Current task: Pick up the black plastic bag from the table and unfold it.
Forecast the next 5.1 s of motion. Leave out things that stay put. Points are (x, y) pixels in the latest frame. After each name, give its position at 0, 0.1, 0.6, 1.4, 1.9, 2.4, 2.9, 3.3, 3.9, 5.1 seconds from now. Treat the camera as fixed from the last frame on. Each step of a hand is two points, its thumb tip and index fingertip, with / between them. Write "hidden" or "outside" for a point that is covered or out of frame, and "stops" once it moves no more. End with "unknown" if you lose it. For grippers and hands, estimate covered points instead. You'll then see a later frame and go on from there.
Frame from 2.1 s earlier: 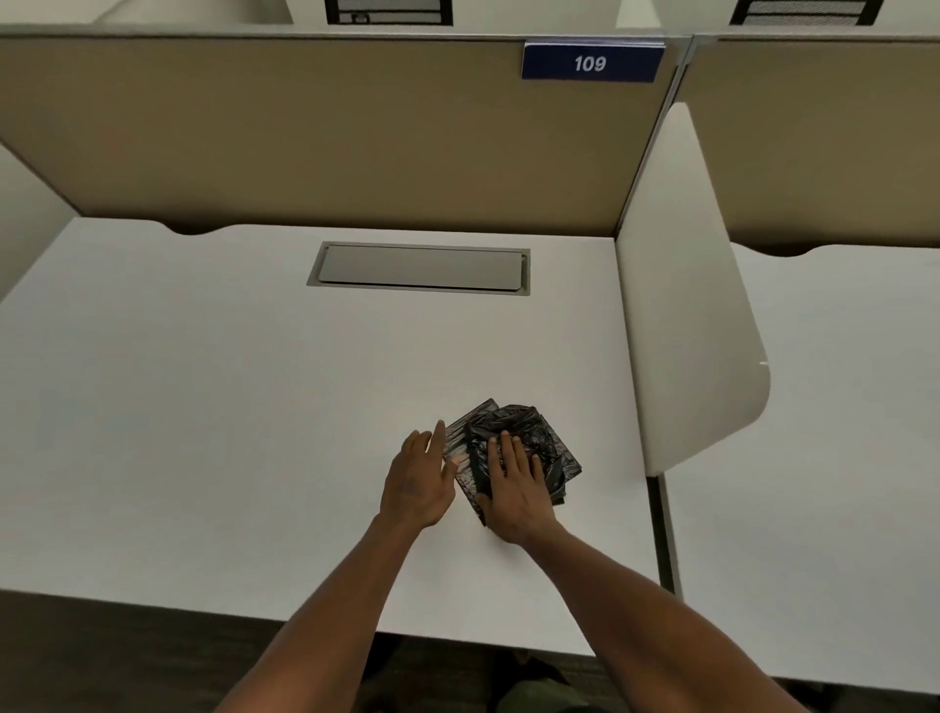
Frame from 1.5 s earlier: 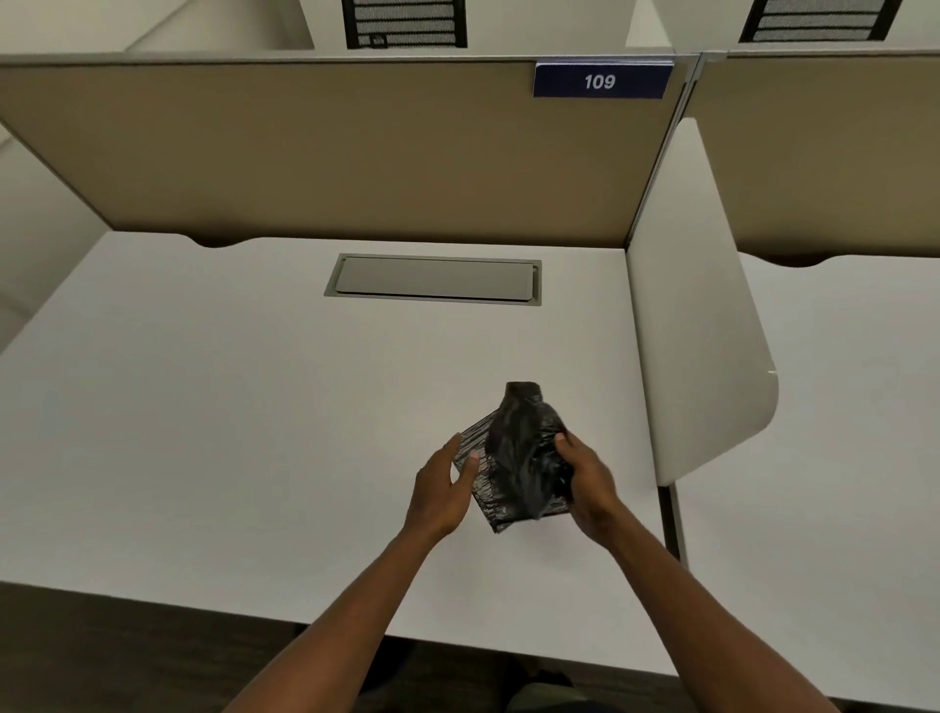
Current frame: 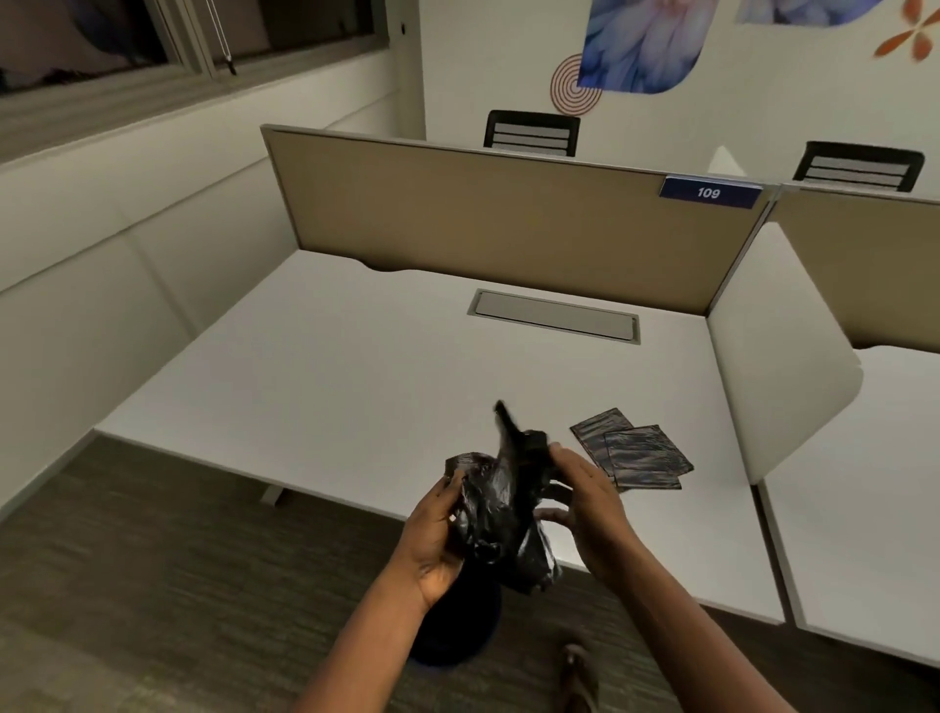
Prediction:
black plastic bag: (504, 503) (495, 515) (503, 549) (554, 611) (557, 642) outside outside outside outside outside
left hand: (471, 472)/(492, 477) (478, 489)/(488, 482) (397, 558)/(402, 532) outside outside/(368, 662) outside/(445, 687) (283, 601)/(289, 595) (342, 683)/(359, 697) outside (259, 692)/(257, 658)
right hand: (545, 445)/(527, 457) (501, 485)/(499, 472) (561, 503)/(543, 499) (742, 529)/(704, 504) (720, 591)/(684, 566) (458, 643)/(476, 622) outside/(536, 709) outside/(400, 647) (360, 638)/(334, 670) (429, 651)/(422, 677)

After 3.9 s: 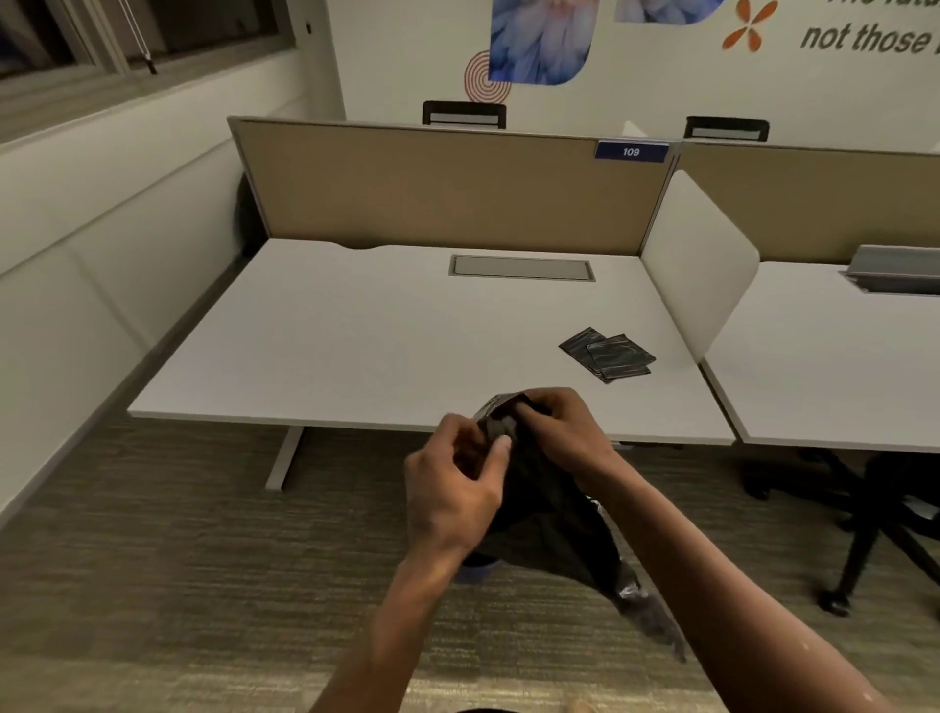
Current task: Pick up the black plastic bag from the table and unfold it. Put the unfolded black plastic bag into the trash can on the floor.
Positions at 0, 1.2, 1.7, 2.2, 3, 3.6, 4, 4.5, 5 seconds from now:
black plastic bag: (551, 515) (497, 539) (488, 556) (490, 522) (477, 505) (490, 512) (492, 477) (475, 496) (464, 544)
left hand: (507, 436)/(487, 443) (412, 510)/(404, 490) (411, 519)/(420, 512) (400, 473)/(403, 481) (408, 462)/(415, 468) (417, 489)/(426, 485) (405, 454)/(426, 450) (422, 500)/(435, 508) (399, 562)/(394, 554)
right hand: (514, 406)/(503, 427) (540, 437)/(536, 457) (523, 495)/(532, 509) (545, 460)/(558, 478) (566, 498)/(548, 467) (561, 489)/(559, 477) (564, 440)/(550, 441) (512, 484)/(505, 498) (501, 509)/(496, 503)

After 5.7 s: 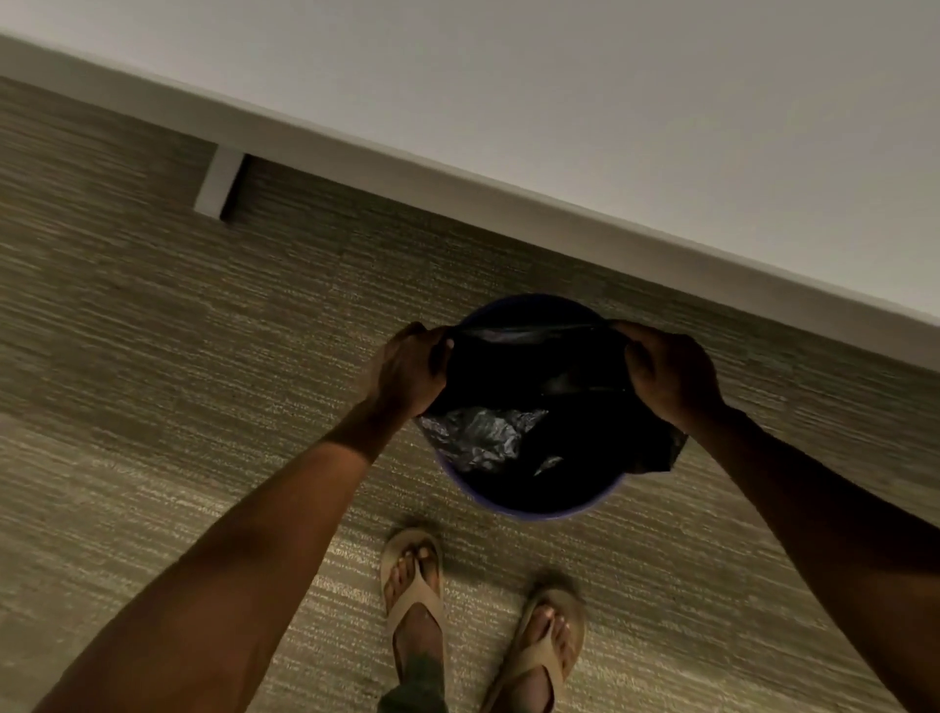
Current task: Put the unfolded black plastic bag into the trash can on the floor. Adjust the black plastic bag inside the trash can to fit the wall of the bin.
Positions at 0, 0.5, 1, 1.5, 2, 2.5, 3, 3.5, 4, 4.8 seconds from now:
black plastic bag: (540, 404) (538, 387) (536, 372) (537, 382) (539, 402) (533, 401) (533, 406) (532, 402) (531, 408) (536, 401)

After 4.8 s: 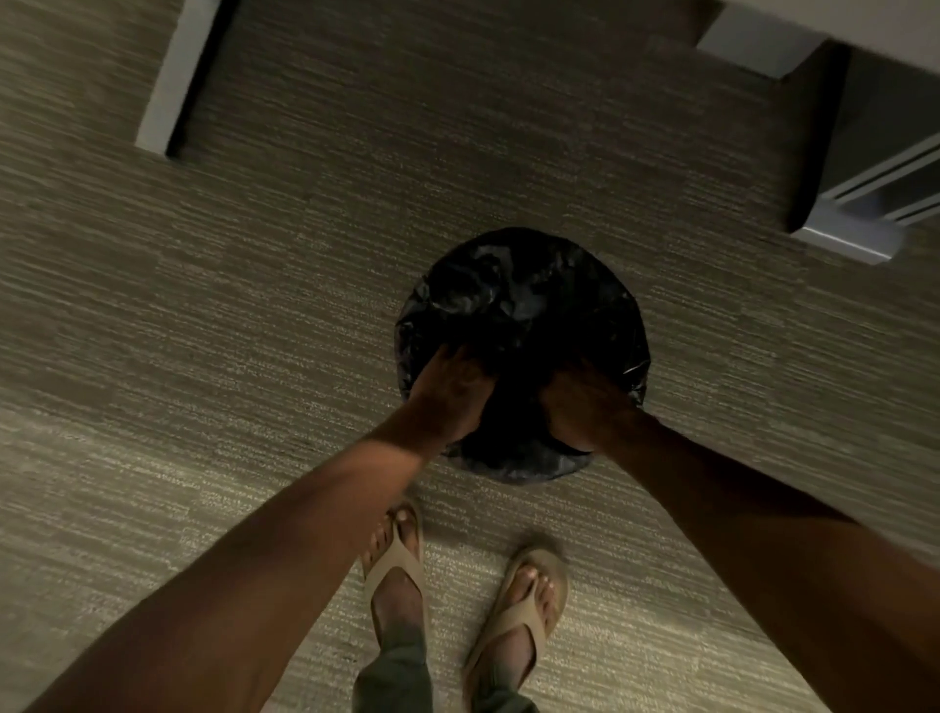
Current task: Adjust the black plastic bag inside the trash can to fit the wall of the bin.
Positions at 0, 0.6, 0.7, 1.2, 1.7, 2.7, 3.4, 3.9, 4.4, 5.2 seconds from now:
black plastic bag: (521, 353) (525, 354) (525, 353) (517, 355) (520, 352) (529, 351) (529, 351) (524, 353) (370, 317) (127, 253)
round blue trash can: (521, 360) (521, 360) (521, 360) (521, 360) (521, 360) (521, 360) (521, 360) (521, 358) (353, 322) (95, 258)
left hand: (481, 399)/(505, 351) (504, 341)/(521, 297) (506, 334)/(522, 293) (512, 447)/(502, 424) (489, 364)/(501, 341) (543, 278)/(552, 228) (505, 222)/(483, 195) (421, 403)/(421, 394) (279, 395)/(278, 376) (51, 323)/(64, 336)
right hand: (543, 401)/(529, 367) (508, 444)/(531, 454) (509, 447)/(531, 457) (554, 383)/(532, 350) (534, 378)/(522, 366) (522, 449)/(539, 420) (616, 360)/(672, 326) (613, 411)/(612, 399) (480, 349)/(485, 335) (233, 245)/(264, 241)

